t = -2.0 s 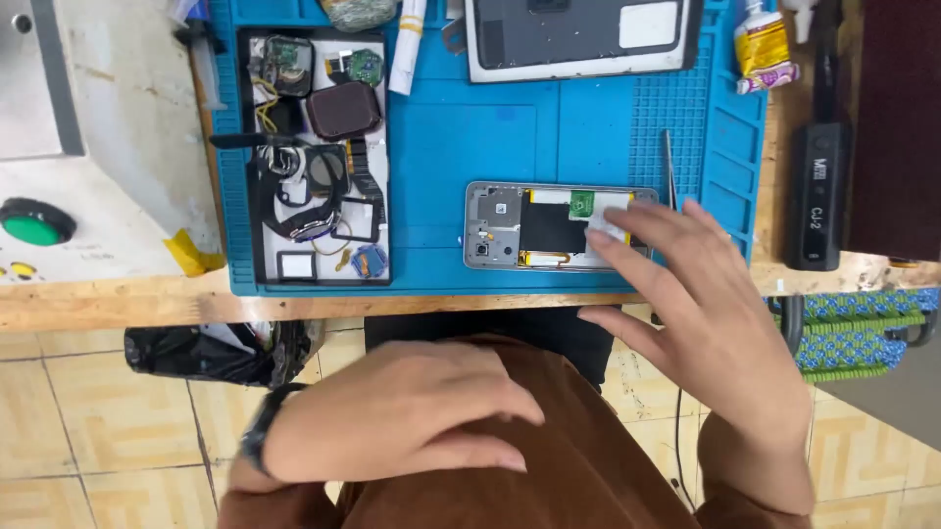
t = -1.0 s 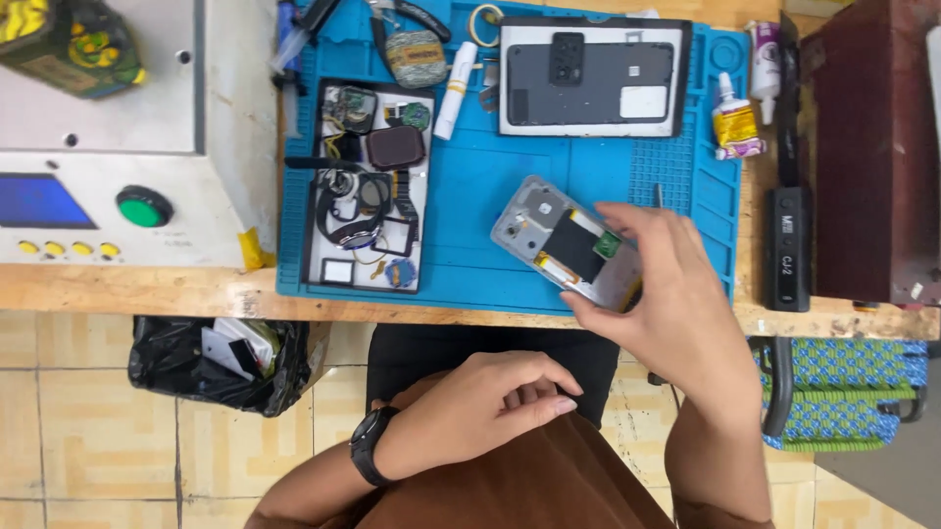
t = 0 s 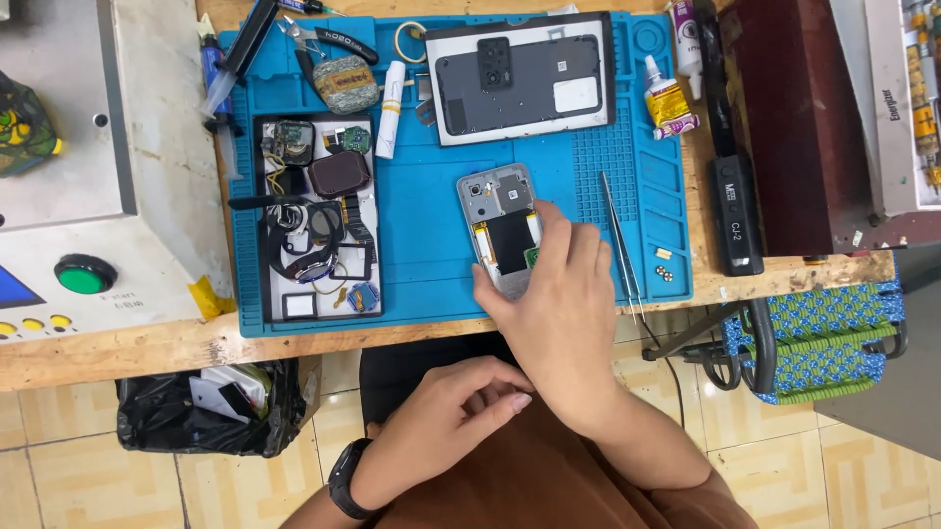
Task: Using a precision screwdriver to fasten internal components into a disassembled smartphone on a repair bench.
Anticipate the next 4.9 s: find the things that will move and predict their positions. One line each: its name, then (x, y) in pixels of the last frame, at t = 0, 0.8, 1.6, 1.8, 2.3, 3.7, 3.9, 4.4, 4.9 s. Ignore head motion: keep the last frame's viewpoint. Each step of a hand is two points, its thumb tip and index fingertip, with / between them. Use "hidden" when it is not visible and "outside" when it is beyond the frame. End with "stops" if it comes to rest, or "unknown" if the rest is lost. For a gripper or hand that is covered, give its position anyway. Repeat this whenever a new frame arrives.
opened smartphone without back cover: (506, 240) (523, 235) (509, 235) (523, 260) (509, 249) stops
orange patterned precision screwdriver: hidden hidden hidden hidden hidden hidden hidden (836, 168) (648, 223)
left hand: (523, 399)/(533, 393) (528, 364)/(530, 349) (428, 308)/(428, 271) (440, 179)/(479, 116) (460, 196)/(496, 151) (476, 189)/(491, 160) (466, 181)/(468, 160) (478, 213)/(480, 197) (476, 206)/(481, 177)
right hand: (480, 265)/(542, 207) (600, 263)/(630, 251) (487, 274)/(533, 206) (545, 298)/(545, 204) (558, 240)/(470, 235) outside (940, 113)/(925, 105) (847, 215)/(815, 187) (639, 234)/(656, 251)

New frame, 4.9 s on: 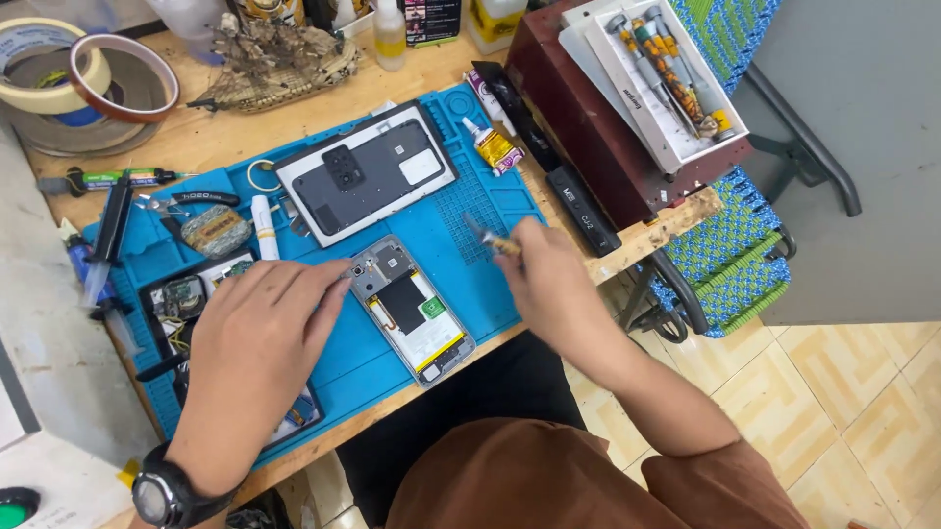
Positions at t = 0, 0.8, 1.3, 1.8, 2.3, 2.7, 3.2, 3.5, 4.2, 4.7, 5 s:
opened smartphone without back cover: (410, 310) (406, 306) (410, 302) (394, 291) stops
orange patterned precision screwdriver: (503, 245) (503, 129) (376, 139) (382, 128) (362, 202) (366, 196) (377, 209) (408, 251) (367, 189) (377, 203) (375, 217)
left hand: (348, 291)/(343, 266) (441, 415)/(444, 340) (427, 381)/(437, 336) (418, 344)/(402, 302) (338, 291)/(319, 272) (336, 289)/(328, 277) (329, 285)/(328, 279) (329, 284)/(328, 279) (321, 272)/(311, 241) (317, 280)/(325, 264) (318, 278)/(324, 265)
right hand: (501, 256)/(518, 264) (482, 135)/(448, 131) (359, 170)/(361, 165) (364, 156)/(383, 38) (358, 237)/(371, 128) (364, 231)/(371, 125) (382, 242)/(371, 151) (369, 279)/(361, 255) (373, 212)/(364, 152) (383, 226)/(375, 175) (387, 245)/(364, 192)

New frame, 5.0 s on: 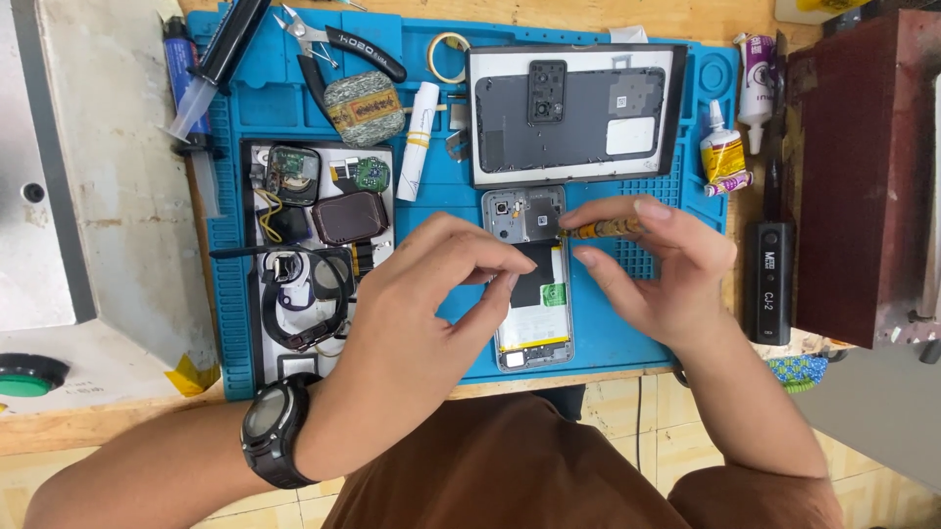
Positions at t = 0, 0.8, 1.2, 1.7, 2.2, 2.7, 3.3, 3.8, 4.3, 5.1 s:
orange patterned precision screwdriver: (609, 228) (613, 229) (606, 231) (609, 225) (611, 226) (599, 218) (591, 101) (636, 174) (647, 199) (686, 230)
left hand: (506, 277)/(527, 270) (515, 295)/(517, 244) (527, 303)/(520, 236) (524, 301)/(520, 232) (524, 301)/(520, 232) (524, 306)/(521, 236) (517, 315)/(515, 256) (547, 304)/(546, 260) (542, 307)/(547, 277) (544, 303)/(549, 288)
right hand: (584, 255)/(640, 206) (598, 233)/(647, 208) (598, 238)/(634, 218) (593, 231)/(644, 209) (577, 230)/(652, 219) (568, 238)/(618, 193) (565, 149)/(623, 24) (590, 222)/(702, 73) (592, 255)/(723, 101) (611, 266)/(820, 160)

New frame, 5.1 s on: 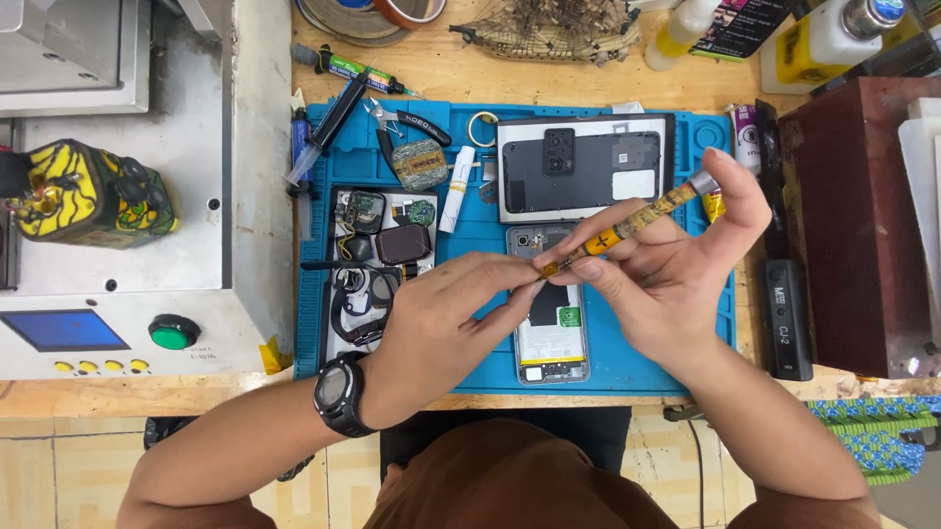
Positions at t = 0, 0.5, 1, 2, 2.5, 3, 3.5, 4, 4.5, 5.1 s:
orange patterned precision screwdriver: (625, 228) (628, 225) (621, 244) (571, 237) (565, 250) (565, 250) (569, 248) (585, 222) (594, 239) (595, 249)
left hand: (535, 292)/(536, 278) (534, 293)/(539, 278) (532, 291)/(532, 274) (511, 269)/(505, 262) (512, 267)/(503, 261) (511, 266)/(501, 260) (511, 266)/(502, 260) (513, 270)/(498, 269) (503, 282)/(526, 261) (522, 294)/(528, 257)
right hand: (582, 262)/(694, 172) (591, 258)/(707, 165) (579, 264)/(693, 202) (556, 266)/(586, 203) (563, 271)/(570, 227) (561, 272)/(571, 226) (562, 270)/(585, 226) (556, 247)/(608, 199) (590, 238)/(561, 233) (560, 261)/(564, 235)

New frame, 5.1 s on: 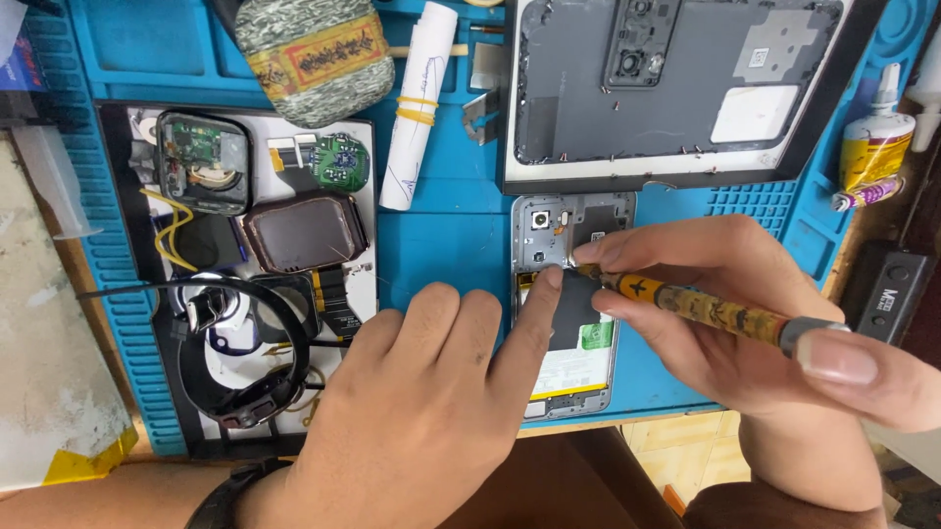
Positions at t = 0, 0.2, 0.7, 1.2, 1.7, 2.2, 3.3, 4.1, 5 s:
orange patterned precision screwdriver: (691, 304) (690, 310) (685, 305) (664, 320) (636, 347) (722, 440) (680, 356) outside outside
left hand: (532, 341)/(548, 276) (529, 338)/(547, 278) (517, 328)/(550, 277) (501, 322)/(549, 276) (528, 383)/(566, 375) outside (648, 457)/(575, 428) (598, 385)/(608, 340) outside/(692, 481)
right hand: (614, 309)/(626, 255) (612, 313)/(623, 252) (645, 308)/(611, 246) (612, 332)/(638, 271) (609, 344)/(670, 373) (665, 424)/(728, 443) (642, 360)/(709, 337) (810, 201)/outside unknown

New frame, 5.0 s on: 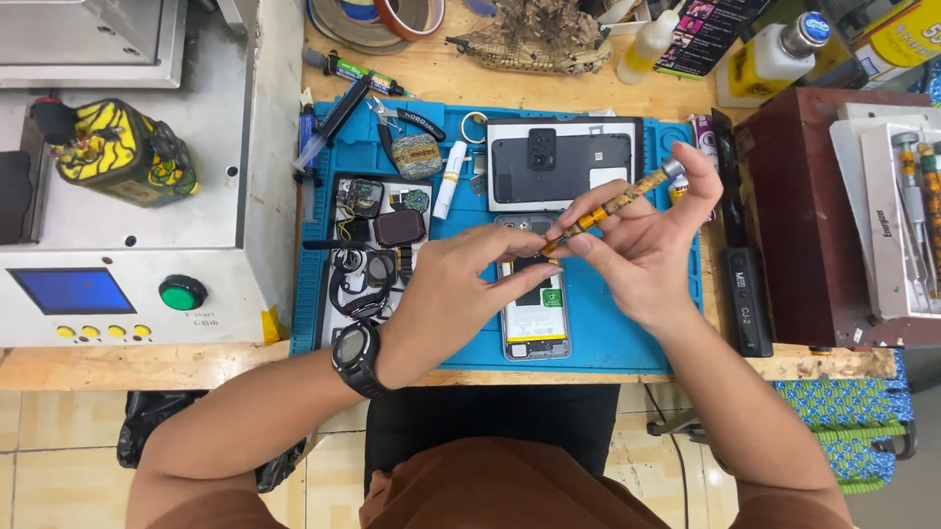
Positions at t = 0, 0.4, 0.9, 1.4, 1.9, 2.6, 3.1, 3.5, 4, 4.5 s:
orange patterned precision screwdriver: (612, 207) (620, 211) (625, 216) (620, 214) (616, 212) (539, 217) (523, 225) (517, 231) (610, 193) (609, 204)
left hand: (551, 275)/(544, 247) (544, 270)/(547, 248) (545, 272)/(547, 252) (547, 271)/(546, 250) (545, 270)/(544, 250) (442, 167)/(456, 170) (417, 167)/(429, 194) (440, 171)/(424, 177) (525, 256)/(530, 252) (537, 257)/(540, 255)
right hand: (574, 238)/(664, 159) (581, 241)/(679, 158) (585, 241)/(681, 171) (580, 239)/(671, 172) (577, 238)/(668, 169) (525, 238)/(568, 191) (513, 249)/(542, 199) (510, 252)/(538, 203) (579, 218)/(662, 140) (578, 227)/(667, 155)

